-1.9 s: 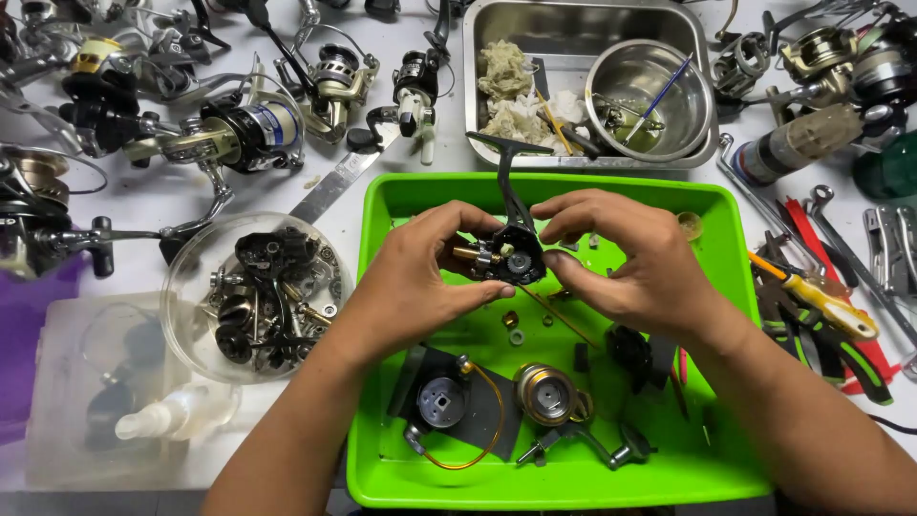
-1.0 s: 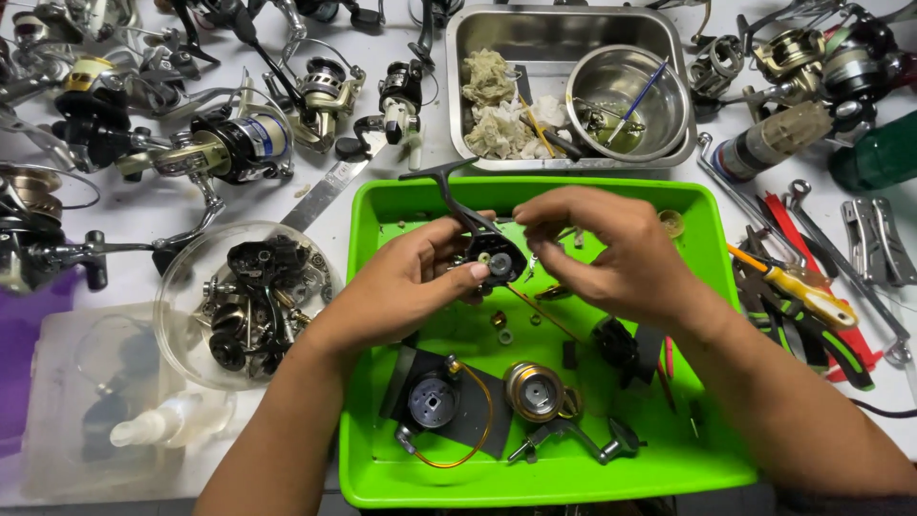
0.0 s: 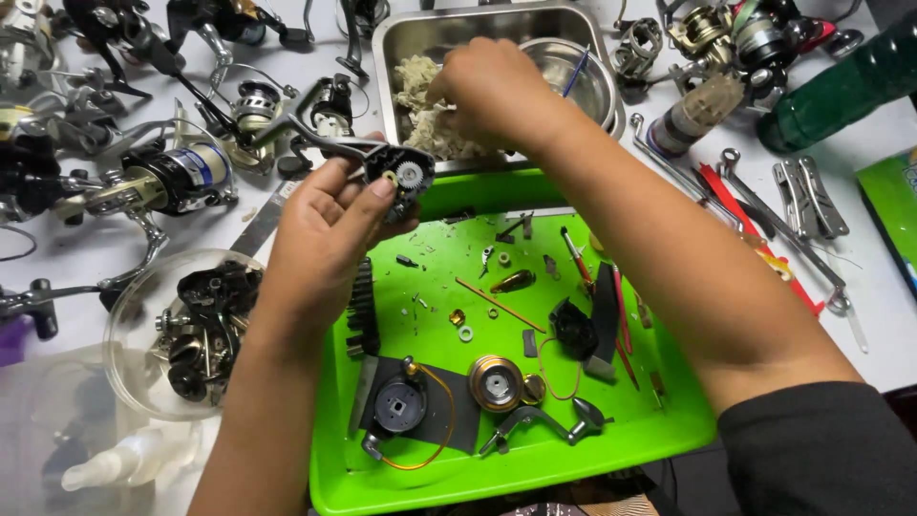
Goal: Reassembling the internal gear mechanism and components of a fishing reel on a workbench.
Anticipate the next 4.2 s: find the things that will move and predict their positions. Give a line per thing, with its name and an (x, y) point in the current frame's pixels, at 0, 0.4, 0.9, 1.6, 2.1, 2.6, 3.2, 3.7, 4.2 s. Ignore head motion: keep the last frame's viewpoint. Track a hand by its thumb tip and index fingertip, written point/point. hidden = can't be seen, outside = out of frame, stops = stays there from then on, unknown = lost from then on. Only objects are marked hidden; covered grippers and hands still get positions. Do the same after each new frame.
black fishing reel body: (394, 169) (412, 190) (410, 187) (399, 204) (400, 206) (393, 203) (401, 212) stops
yellow-handled screwdriver: (771, 262) (771, 262) (771, 262) (771, 262) (732, 240) (769, 211) (484, 253) stops
small cream plastic bushing: (390, 176) (409, 197) (405, 196) (396, 209) (395, 211) (393, 208) hidden hidden hidden
small silver gear: (410, 173) (425, 197) (421, 194) (416, 211) (414, 213) (409, 209) hidden hidden hidden
left hand: (389, 186)/(390, 156) (413, 210)/(413, 171) (405, 205)/(401, 159) (408, 219)/(400, 173) (434, 235)/(401, 162) (426, 229)/(399, 174) (428, 235)/(413, 187) (429, 237)/(413, 191) (421, 235)/(412, 186)
right hand: (449, 117)/(439, 115) (445, 124)/(448, 123) (439, 131)/(443, 126) (818, 171)/(839, 88) (730, 253)/(736, 239) (779, 218)/(771, 181) (502, 278)/(479, 240) (501, 274)/(478, 235) (494, 272)/(474, 241)

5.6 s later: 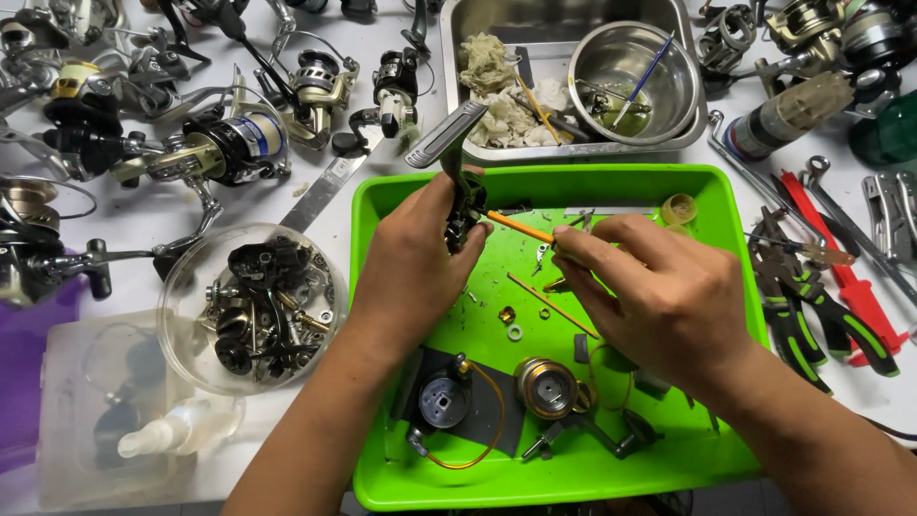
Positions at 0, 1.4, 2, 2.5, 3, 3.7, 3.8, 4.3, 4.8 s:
black fishing reel body: (464, 205) (463, 203) (460, 204) (461, 220) (463, 220) (463, 216) (471, 223) (480, 238) (489, 235)
yellow-handled screwdriver: (562, 244) (562, 246) (559, 241) (559, 250) (563, 247) (664, 304) (663, 310) (660, 318) (656, 327)
small cream plastic bushing: hidden hidden hidden (477, 237) (479, 239) (488, 237) (495, 245) (503, 267) (523, 250)
small silver gear: hidden hidden hidden hidden hidden (477, 223) (485, 232) (494, 253) (470, 224)
left hand: (482, 230)/(475, 177) (479, 232)/(468, 187) (477, 230)/(467, 187) (480, 245)/(482, 202) (483, 248)/(488, 206) (493, 248)/(487, 198) (498, 256)/(497, 206) (513, 282)/(514, 227) (507, 250)/(520, 224)
right hand: (558, 251)/(559, 239) (562, 264)/(567, 221) (565, 259)/(554, 241) (590, 259)/(558, 251) (585, 256)/(565, 248) (673, 325)/(661, 305) (671, 326)/(658, 309) (529, 281)/(515, 256) (523, 260)/(524, 244)

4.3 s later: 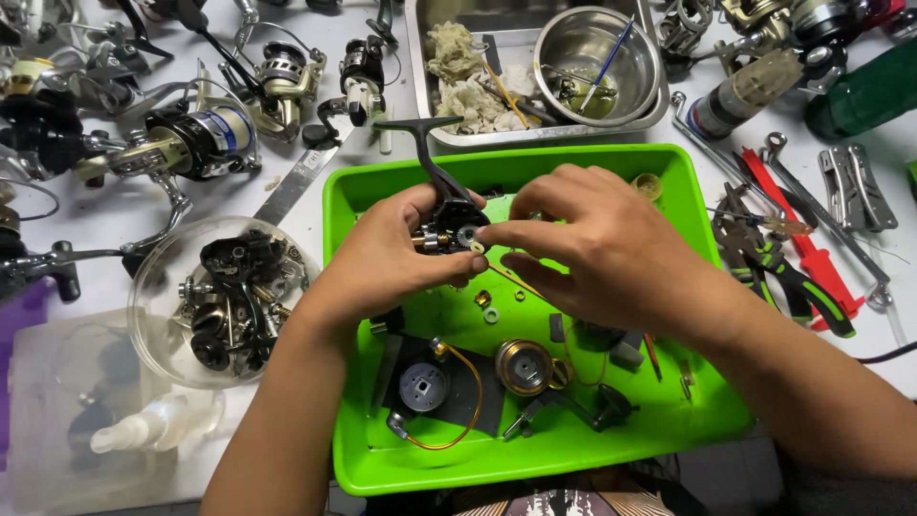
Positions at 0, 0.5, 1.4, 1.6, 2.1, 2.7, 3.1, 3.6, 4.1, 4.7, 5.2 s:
black fishing reel body: (453, 221) (461, 217) (380, 149) (363, 146) (323, 138) (384, 153) (408, 169) (459, 217) stops
small cream plastic bushing: (476, 247) (495, 229) (528, 199) (513, 198) (465, 229) (411, 263) stops
small silver gear: (467, 235) (442, 207) (390, 149) (371, 144) (329, 134) (390, 151) (418, 169) hidden hidden hidden hidden
left hand: (487, 262)/(486, 209) (478, 229)/(492, 205) (345, 143)/(374, 116) (329, 141)/(352, 114) (282, 142)/(303, 108) (343, 142)/(374, 119) (379, 161)/(411, 132) (453, 206)/(479, 183) (462, 219)/(484, 229) (465, 226)/(491, 224) (453, 214)/(481, 202)
right hand: (501, 259)/(486, 235) (494, 237)/(494, 222) (534, 210)/(525, 194) (519, 206)/(509, 193) (397, 255)/(395, 256) (464, 235)/(446, 223) (499, 193)/(494, 182) (476, 225)/(466, 212) (465, 225)/(478, 234) (466, 234)/(491, 233) (478, 219)/(492, 215)

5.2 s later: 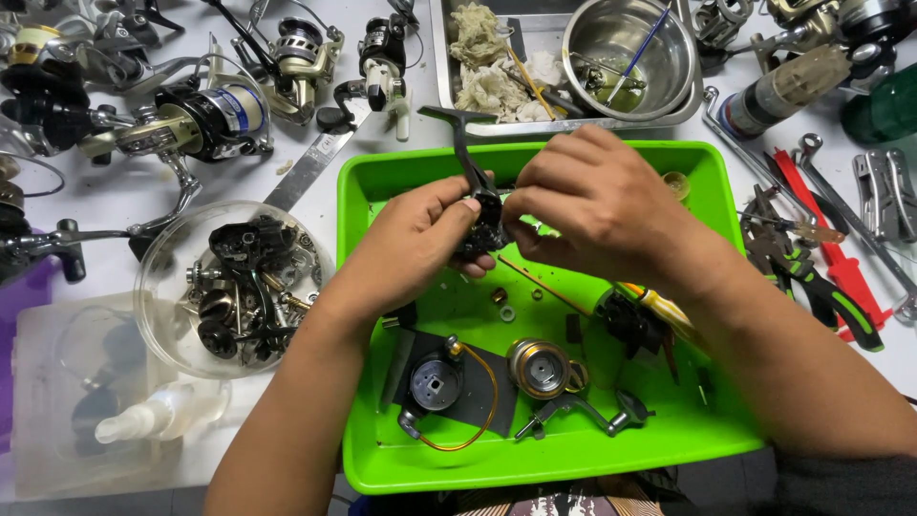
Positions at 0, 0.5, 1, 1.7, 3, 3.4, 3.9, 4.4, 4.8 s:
black fishing reel body: (481, 215) (423, 150) (355, 122) (365, 124) (367, 123) (366, 122) (368, 125) (366, 125) (391, 134)
small cream plastic bushing: (425, 256) (425, 256) (425, 256) (425, 256) (425, 256) (425, 256) (425, 256) (452, 239) (481, 222)
small silver gear: hidden (538, 191) (490, 207) (696, 103) hidden hidden (627, 312) stops
left hand: (474, 206)/(503, 195) (394, 142)/(411, 99) (317, 132)/(333, 85) (330, 134)/(338, 77) (334, 131)/(347, 86) (325, 130)/(338, 78) (329, 131)/(340, 77) (326, 132)/(336, 76) (353, 133)/(372, 82)
right hand: (503, 214)/(517, 210) (542, 185)/(545, 182) (489, 192)/(498, 189) (709, 92)/(711, 91) (625, 308)/(628, 297) (520, 271)/(525, 263) (451, 232)/(460, 222) (427, 251)/(445, 249) (482, 227)/(477, 222)

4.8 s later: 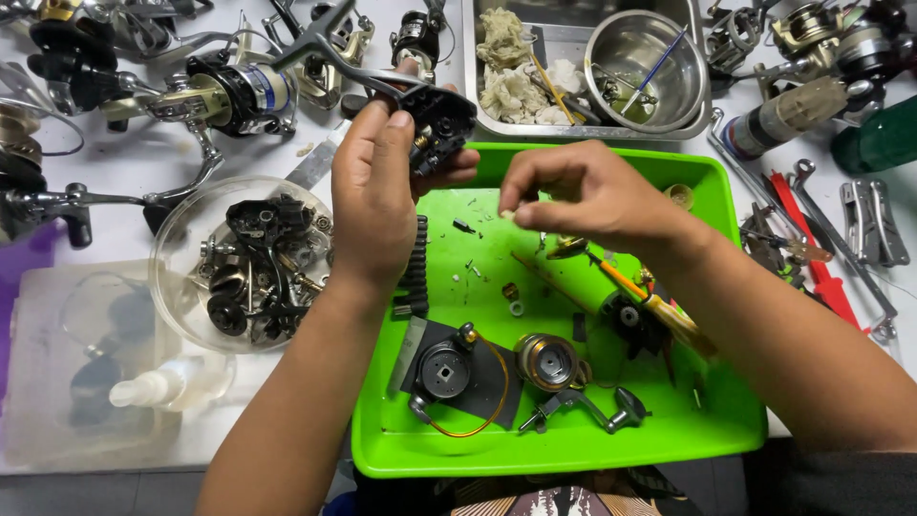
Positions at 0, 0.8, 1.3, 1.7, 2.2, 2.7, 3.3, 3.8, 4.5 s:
black fishing reel body: (434, 122) (506, 188) (499, 161) (500, 161) (495, 156) (498, 155) (496, 158) (495, 144) (485, 145)
small cream plastic bushing: (509, 215) (618, 157) (555, 196) (546, 204) (560, 196) (546, 203) (534, 203) (528, 200) (509, 196)
left hand: (402, 117)/(419, 70) (495, 184)/(511, 152) (550, 213)/(504, 101) (546, 209)/(505, 100) (521, 196)/(498, 110) (543, 209)/(497, 96) (521, 199)/(499, 101) (536, 210)/(486, 87) (521, 196)/(472, 88)
right hand: (512, 219)/(506, 214) (637, 154)/(604, 158) (566, 202)/(555, 207) (559, 207)/(546, 212) (574, 201)/(559, 207) (559, 205)/(546, 215) (543, 200)/(535, 212) (541, 196)/(518, 201) (608, 192)/(609, 192)

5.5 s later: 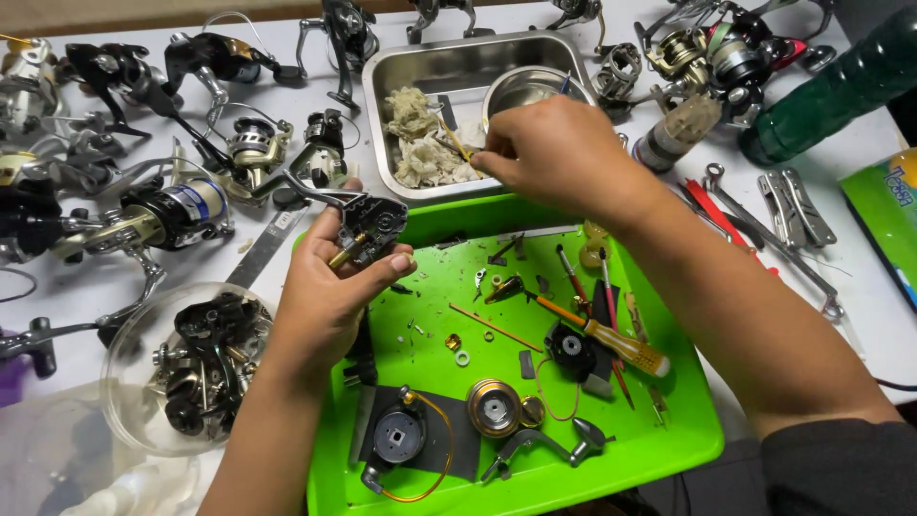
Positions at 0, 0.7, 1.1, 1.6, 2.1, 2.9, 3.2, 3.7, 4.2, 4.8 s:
thin wooden stick: (457, 142) (454, 118) (507, 131) (499, 153) (504, 155) (488, 229) (487, 232) (488, 239) (495, 236) (417, 115)
right hand: (477, 160)/(499, 162) (497, 174)/(482, 133) (534, 123)/(529, 113) (500, 142)/(496, 121) (478, 170)/(477, 164) (463, 245)/(461, 233) (461, 245)/(458, 238) (464, 250)/(461, 242) (471, 247)/(464, 237) (409, 134)/(405, 123)

